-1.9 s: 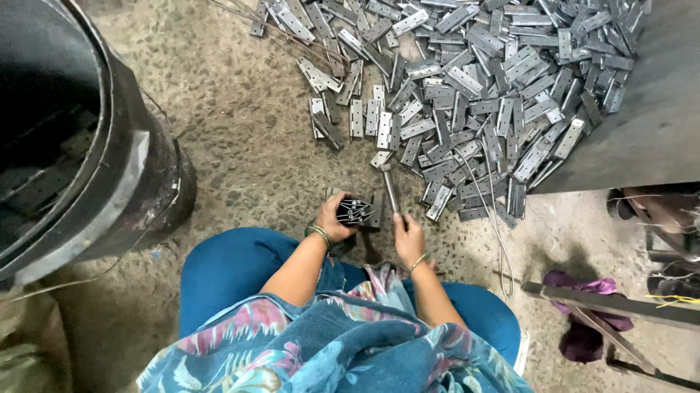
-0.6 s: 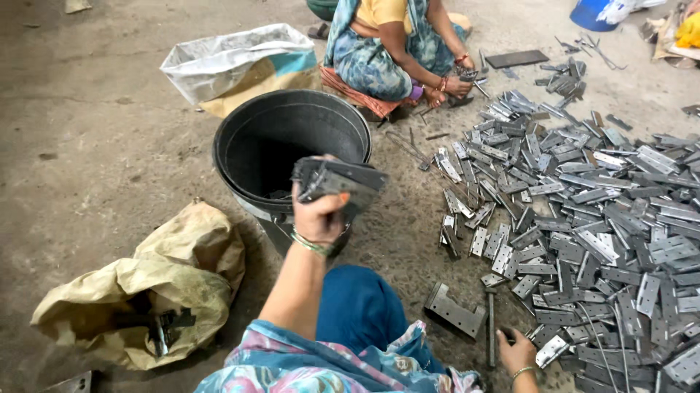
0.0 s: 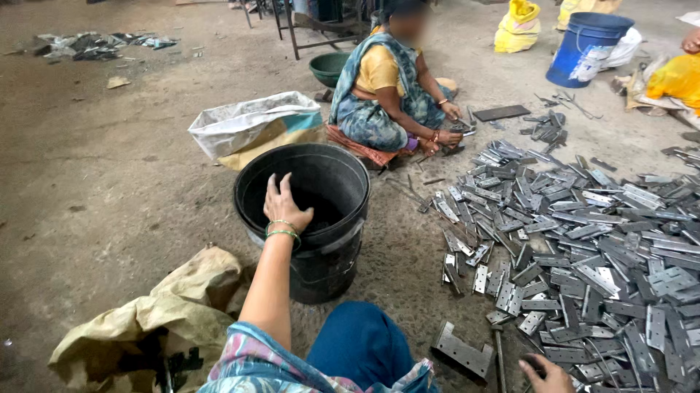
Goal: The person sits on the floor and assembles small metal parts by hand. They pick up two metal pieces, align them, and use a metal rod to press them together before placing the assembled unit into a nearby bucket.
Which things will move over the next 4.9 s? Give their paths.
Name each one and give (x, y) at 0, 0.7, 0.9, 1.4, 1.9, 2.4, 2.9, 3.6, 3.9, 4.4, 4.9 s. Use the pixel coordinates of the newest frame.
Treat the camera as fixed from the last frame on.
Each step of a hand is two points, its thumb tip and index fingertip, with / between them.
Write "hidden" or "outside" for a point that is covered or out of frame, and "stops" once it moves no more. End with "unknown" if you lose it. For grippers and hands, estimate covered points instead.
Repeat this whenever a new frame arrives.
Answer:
left hand: (313, 208)/(287, 170) (307, 213)/(296, 191) (307, 214)/(297, 192) (309, 212)/(299, 193) (309, 212)/(300, 194) (308, 211)/(299, 195) (306, 209)/(298, 195) (308, 209)/(299, 194) (303, 205)/(296, 193) (309, 204)/(306, 197) (441, 303)/(442, 292)
right hand: (515, 358)/(521, 349) (531, 366)/(540, 361) (540, 365)/(552, 360) (544, 371)/(553, 369) (556, 371)/(562, 369) (561, 371)/(566, 370) (560, 366)/(567, 364) (558, 361)/(564, 360) (553, 360)/(561, 358) (541, 359)/(550, 358) (549, 384)/(555, 383)

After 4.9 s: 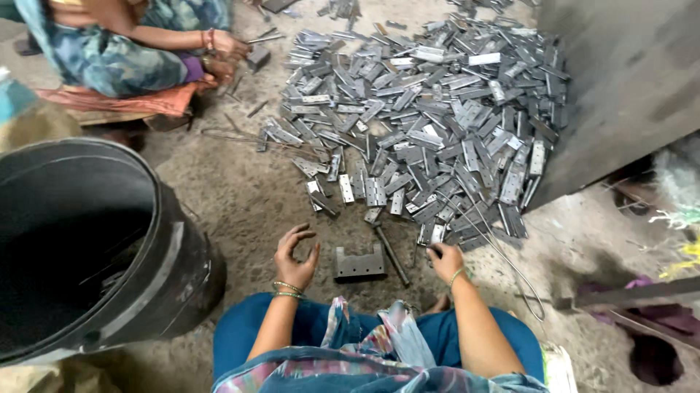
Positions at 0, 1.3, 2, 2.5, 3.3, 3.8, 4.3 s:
long bent wire hook: (503, 260) (542, 238) (561, 206) (456, 170) (407, 134) (402, 183) (437, 165)
left hand: (316, 245)/(312, 235) (325, 243)/(315, 233) (328, 245)/(319, 233) (335, 248)/(329, 239) (339, 248)/(334, 240) stops
right hand: (426, 249)/(429, 245) (536, 271)/(540, 270) (567, 258)/(577, 231) (484, 215)/(495, 191) (439, 199)/(452, 173) (443, 260)/(449, 227) (482, 241)/(489, 209)

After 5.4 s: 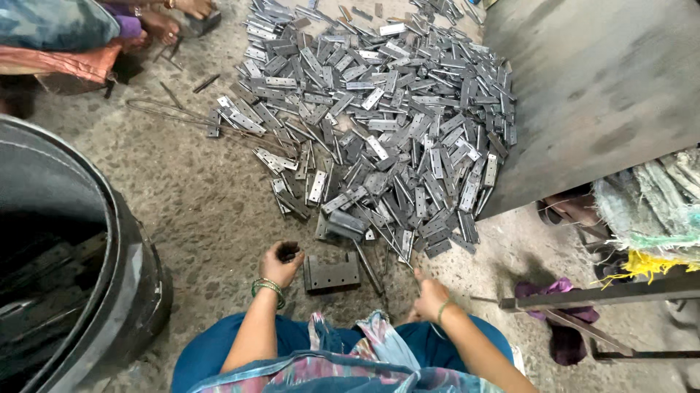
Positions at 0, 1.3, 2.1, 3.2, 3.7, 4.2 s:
long bent wire hook: (396, 245) (421, 240) (384, 167) (445, 209) (405, 220) (438, 258)
right hand: (421, 300)/(417, 268) (439, 290)/(438, 259) (394, 205)/(400, 186) (450, 250)/(456, 225) (414, 254)/(416, 230) (471, 307)/(465, 276)

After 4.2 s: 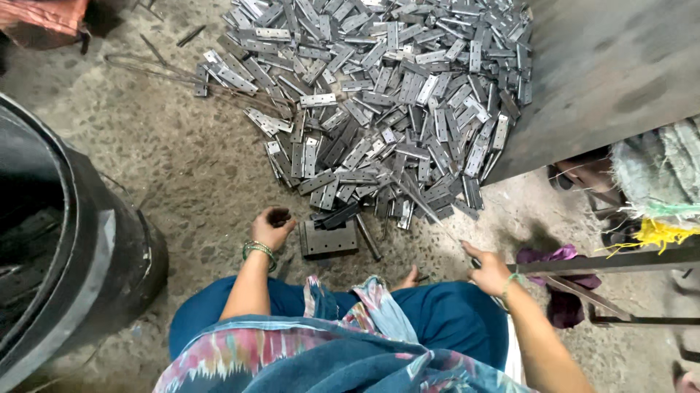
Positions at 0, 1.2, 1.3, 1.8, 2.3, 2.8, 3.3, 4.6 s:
stack of steel hinges: hidden (333, 222) (333, 221) (337, 231) (339, 241) (338, 240) (332, 239) (289, 208)
left hand: (293, 222)/(286, 212) (320, 248)/(315, 236) (328, 252)/(323, 238) (327, 237)/(322, 232) (333, 245)/(325, 238) (331, 247)/(328, 241) (323, 244)/(322, 233) (289, 208)/(284, 201)
right hand: (468, 273)/(464, 242) (354, 227)/(350, 218) (354, 229)/(348, 217) (345, 243)/(349, 232) (346, 250)/(347, 238) (353, 240)/(354, 237) (347, 237)/(343, 237) (360, 194)/(365, 187)

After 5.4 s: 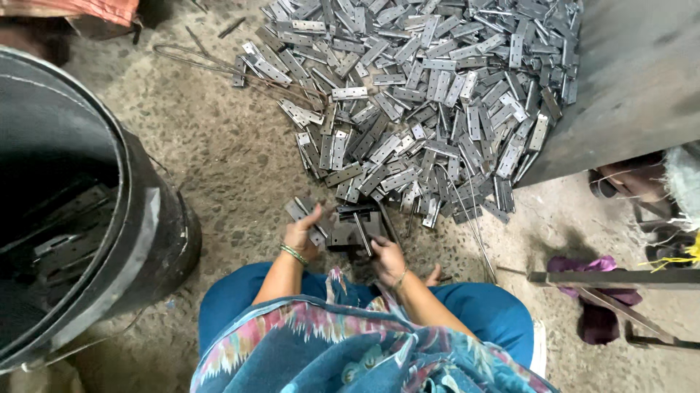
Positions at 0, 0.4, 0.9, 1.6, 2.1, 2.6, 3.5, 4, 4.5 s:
stack of steel hinges: (307, 218) (317, 227) (301, 233) (303, 235) (312, 235) (313, 241) (321, 232) (319, 231) (310, 207)
steel hinge: (363, 233) (348, 245) (365, 222) (366, 231) (349, 231) (334, 238) (349, 235) (352, 220) hidden
left hand: (319, 209)/(319, 206) (337, 234)/(325, 225) (308, 219)/(311, 216) (314, 225)/(314, 221) (333, 236)/(325, 230) (336, 243)/(328, 232) (338, 242)/(336, 231) (325, 228)/(322, 222) (320, 212)/(317, 204)
right hand: (370, 237)/(363, 231) (339, 260)/(342, 239) (369, 229)/(368, 218) (366, 232)/(361, 239) (354, 234)/(352, 235) (343, 250)/(344, 240) (359, 231)/(350, 232) (363, 227)/(363, 224) (389, 202)/(390, 176)

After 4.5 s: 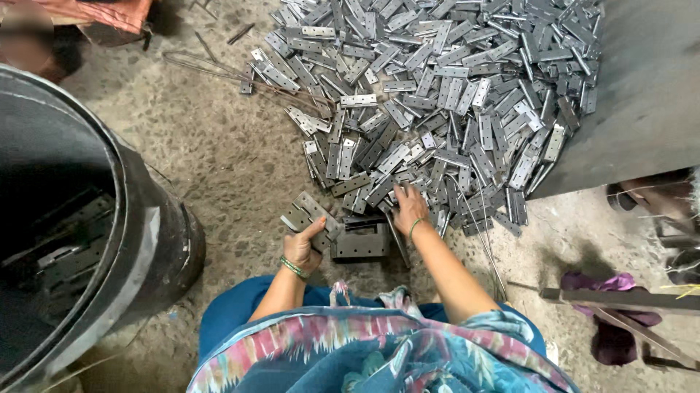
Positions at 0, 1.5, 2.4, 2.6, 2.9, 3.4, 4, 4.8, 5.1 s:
stack of steel hinges: (312, 217) (307, 231) (315, 249) (318, 248) (324, 240) (320, 229) (317, 232) (307, 239) (309, 241)
steel hinge: (400, 192) (372, 233) (353, 235) (334, 242) (329, 236) hidden hidden hidden hidden
steel hinge: hidden hidden hidden hidden hidden hidden (381, 210) (370, 231) (373, 243)
left hand: (322, 223)/(320, 214) (318, 232)/(314, 221) (326, 237)/(332, 231) (322, 237)/(333, 235) (331, 238)/(332, 231) (327, 224)/(329, 218) (324, 224)/(326, 218) (317, 231)/(320, 223) (318, 233)/(320, 227)
right hand: (394, 210)/(396, 183) (374, 242)/(369, 239) (372, 238)/(372, 233) (342, 263)/(340, 242) (357, 253)/(356, 237) (388, 206)/(369, 171) (389, 219)/(393, 218) (375, 243)/(372, 238) (374, 245)/(375, 244)

